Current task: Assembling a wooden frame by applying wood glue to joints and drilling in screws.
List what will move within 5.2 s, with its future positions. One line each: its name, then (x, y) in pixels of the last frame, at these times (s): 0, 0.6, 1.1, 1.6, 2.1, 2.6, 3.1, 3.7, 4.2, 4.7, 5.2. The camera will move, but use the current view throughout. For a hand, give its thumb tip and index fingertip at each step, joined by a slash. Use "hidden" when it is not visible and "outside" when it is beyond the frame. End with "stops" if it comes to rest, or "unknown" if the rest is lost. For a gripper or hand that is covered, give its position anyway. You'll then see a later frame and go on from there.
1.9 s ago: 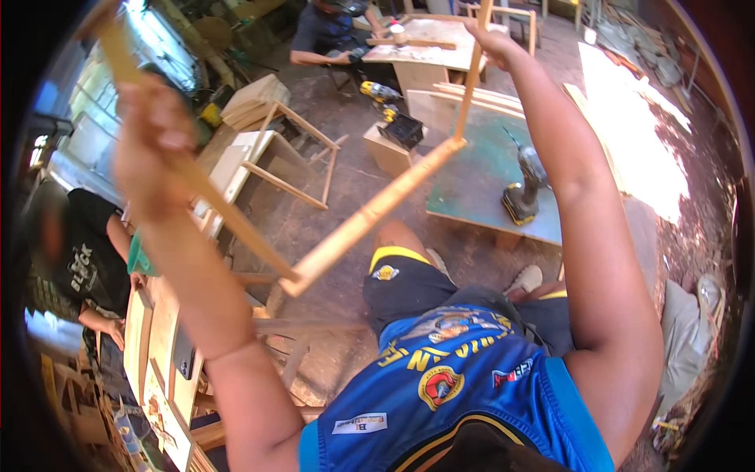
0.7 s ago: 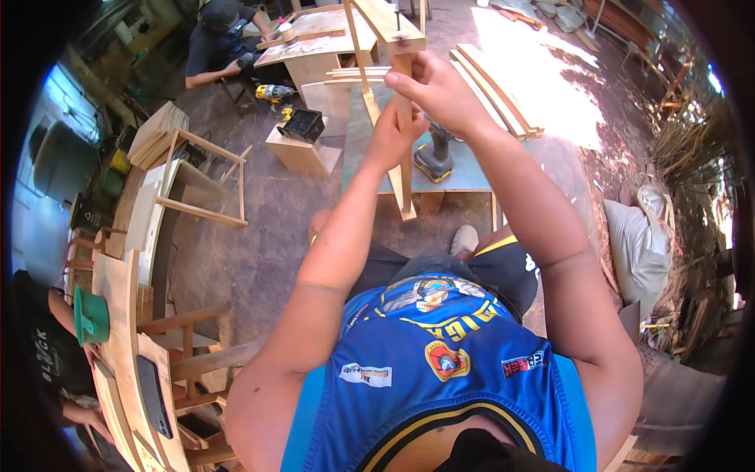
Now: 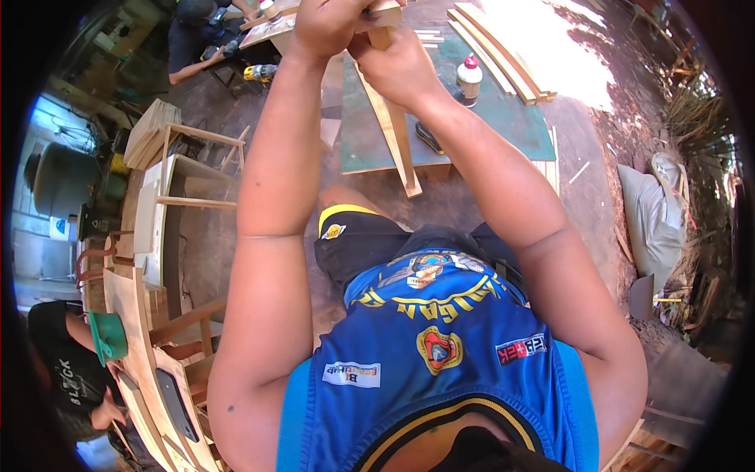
rectangular wooden frame: (389, 106) (390, 120) (393, 126) (390, 127) (378, 65) (379, 66) (373, 56) (364, 24) (362, 23) (360, 28) (367, 25)
gray and black cordless drill: (428, 137) (428, 137) (428, 137) (428, 137) (428, 137) (428, 137) (428, 137) (469, 56) hidden hidden hidden
right hand: (347, 41)/(345, 45) (357, 37)/(353, 42) (365, 54)/(370, 65) (364, 73)/(375, 84) (365, 86)/(373, 104) (365, 109)/(374, 102) (452, 141)/(468, 131) (476, 103)/(480, 97) unknown

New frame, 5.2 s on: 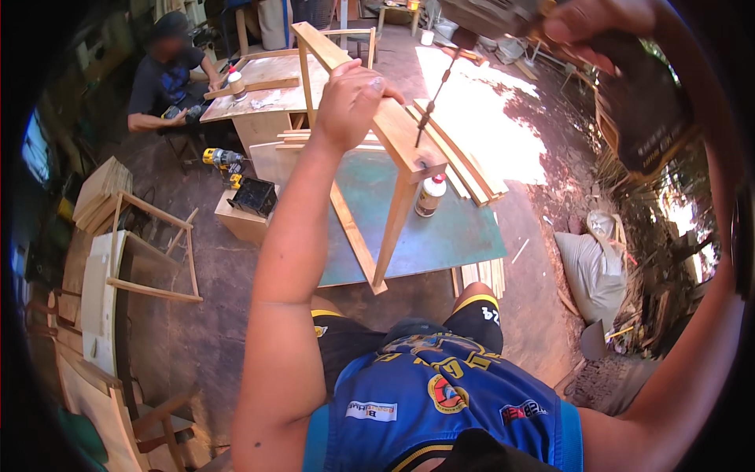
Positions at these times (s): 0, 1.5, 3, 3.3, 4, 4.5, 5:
rectangular wooden frame: (383, 165) (369, 158) (387, 175) (385, 175) (371, 169) (363, 168) (398, 147)
gray and black cordless drill: (590, 53) (610, 78) (595, 146) (598, 148) (626, 161) (602, 162) (637, 234)
left hand: (380, 83)/(390, 100) (371, 107)/(388, 93) (381, 104)/(392, 94) (378, 106)/(390, 93) (365, 97)/(382, 88) (344, 69)/(368, 76) (458, 86)/(445, 84)
right hand: (555, 37)/(559, 46) (598, 151)/(599, 132) (557, 117)/(550, 76) (552, 117)/(544, 70) (539, 99)/(534, 45) (564, 128)/(566, 108) (626, 210)/(617, 196)

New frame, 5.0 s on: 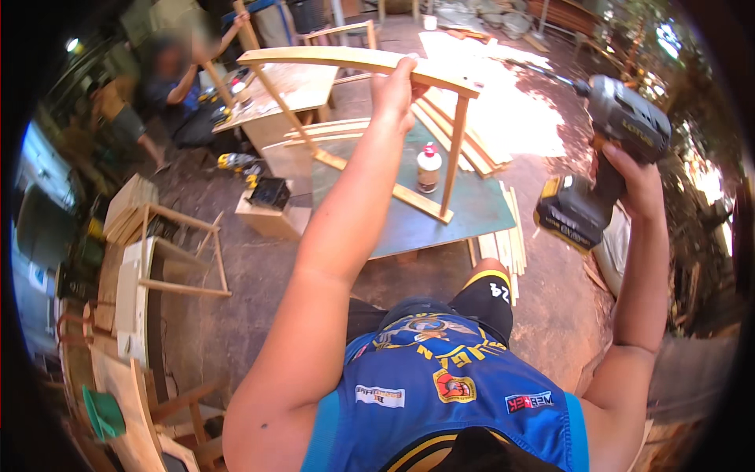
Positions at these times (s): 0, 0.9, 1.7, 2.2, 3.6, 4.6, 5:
rectangular wooden frame: (366, 124) (387, 107) (385, 104) (382, 99) (398, 107) (379, 115) (333, 160)
gray and black cordless drill: (608, 163) (563, 18) outside outside (602, 54) (505, 162) (481, 167)
left hand: (409, 57)/(401, 59) (487, 96)/(479, 69) (492, 94)/(484, 67) (488, 92)/(483, 67) (452, 69)/(456, 65) (361, 69)/(368, 52) (261, 103)/(249, 98)
right hand: (605, 147)/(596, 134) (554, 34)/(547, 26) (522, 14)/(530, 16) (529, 13)/outside (521, 2)/outside (504, 157)/(520, 153) (469, 175)/(487, 168)

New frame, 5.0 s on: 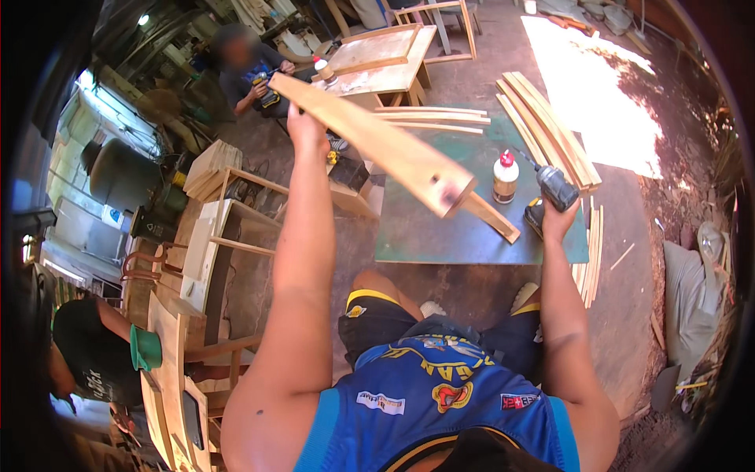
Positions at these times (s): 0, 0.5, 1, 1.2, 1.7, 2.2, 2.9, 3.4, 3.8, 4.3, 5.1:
rectangular wooden frame: (395, 159) (378, 247) (360, 234) (352, 227) (350, 235) (441, 212) (417, 159) (432, 188) (442, 176) (415, 171) (427, 189)
gray and black cordless drill: (551, 198) (528, 206) stops
left hand: (316, 98)/(307, 91) (278, 224)/(286, 234) (282, 249)/(280, 238) (270, 252)/(268, 233) (206, 193)/(224, 180) (305, 179)/(315, 182) (323, 183)/(327, 185) (329, 177)/(333, 180) (329, 175)/(330, 177) (323, 201)/(323, 204) (294, 211)/(289, 208)
right hand: (548, 194)/(570, 189) (531, 255)/(539, 250) (513, 242)/(517, 250) (512, 224)/(516, 223) (510, 189)/(509, 194) (552, 232)/(553, 227) (296, 207)/(297, 198) (238, 137)/(252, 123) (361, 236)/(366, 233) (324, 233)/(316, 226) (278, 312)/(251, 323)

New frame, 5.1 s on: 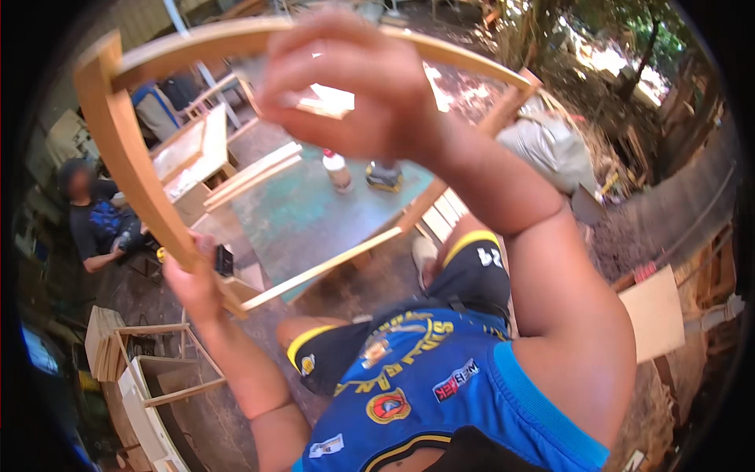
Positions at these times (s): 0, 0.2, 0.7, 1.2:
rectangular wooden frame: (295, 153) (311, 205) (297, 223) (285, 288)
left hand: (206, 233)/(200, 238) (204, 213)/(195, 216) (220, 256)/(212, 256) (223, 298)/(216, 302)
right hand: (278, 117)/(277, 94) (360, 54)/(352, 22) (399, 188)/(405, 180) (298, 263)/(305, 249)

